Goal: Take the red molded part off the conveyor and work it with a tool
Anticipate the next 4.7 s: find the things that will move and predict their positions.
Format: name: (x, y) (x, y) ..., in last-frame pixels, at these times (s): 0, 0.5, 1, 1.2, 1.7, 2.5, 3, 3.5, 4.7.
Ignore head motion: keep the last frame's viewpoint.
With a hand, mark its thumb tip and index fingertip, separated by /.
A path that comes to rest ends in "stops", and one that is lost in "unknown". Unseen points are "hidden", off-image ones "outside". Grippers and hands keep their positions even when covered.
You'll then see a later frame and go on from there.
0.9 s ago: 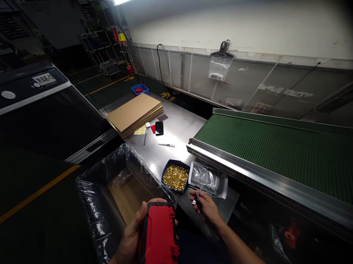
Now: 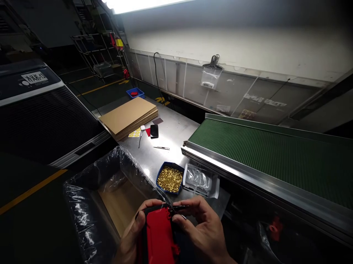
red and black molded case: (160, 235) (162, 233) (169, 222) (177, 220) (177, 217) (176, 222) (174, 226) (174, 238) (177, 241)
small metal clippers: (179, 210) (178, 210) (182, 203) (184, 200) (190, 193) (202, 201) (209, 218) (208, 220) (210, 224)
left hand: (142, 209)/(160, 204) (145, 209)/(161, 205) (163, 251)/(155, 194) (163, 240)/(161, 203) (152, 204)/(154, 205) (180, 251)/(182, 197) outside/(173, 196) (186, 251)/(177, 206) (181, 258)/(180, 220)
right hand: (175, 218)/(179, 206) (176, 216)/(178, 207) (189, 196)/(180, 203) (191, 192)/(184, 200) (197, 189)/(193, 193) (217, 209)/(210, 200) (231, 233)/(215, 215) (220, 232)/(214, 215) (216, 231)/(215, 220)

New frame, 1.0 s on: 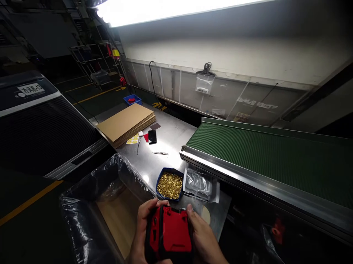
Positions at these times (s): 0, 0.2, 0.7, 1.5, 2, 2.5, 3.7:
red and black molded case: (170, 232) (178, 229) (178, 226) (177, 231) (175, 236) (176, 249) (179, 253)
small metal clippers: (183, 210) (185, 207) (190, 199) (202, 207) (210, 225) (210, 228) (212, 232)
left hand: outside/(155, 202) (164, 252)/(162, 212) (152, 213)/(155, 214) (183, 263)/(183, 205) outside/(173, 205) (188, 263)/(177, 215) outside/(181, 229)
right hand: (189, 203)/(181, 211) (191, 199)/(185, 207) (197, 195)/(194, 199) (217, 215)/(210, 207) (232, 241)/(216, 223) (221, 240)/(215, 222) (217, 240)/(216, 228)

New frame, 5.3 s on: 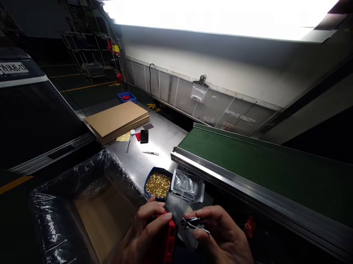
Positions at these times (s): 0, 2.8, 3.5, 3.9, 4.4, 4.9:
red and black molded case: (165, 240) (140, 233) (139, 241) (143, 244) (144, 250) (149, 246)
small metal clippers: (192, 223) (185, 203) (140, 228) (147, 218) (142, 230) (160, 227)
left hand: (169, 250)/(169, 217) (132, 205)/(146, 205) (117, 203)/(147, 200) (122, 199)/(150, 200) (130, 202)/(155, 208) (129, 201)/(154, 210)
right hand: (196, 229)/(194, 218) (187, 203)/(185, 211) (144, 236)/(144, 231) (149, 227)/(147, 220) (146, 233)/(144, 226) (161, 236)/(160, 223)

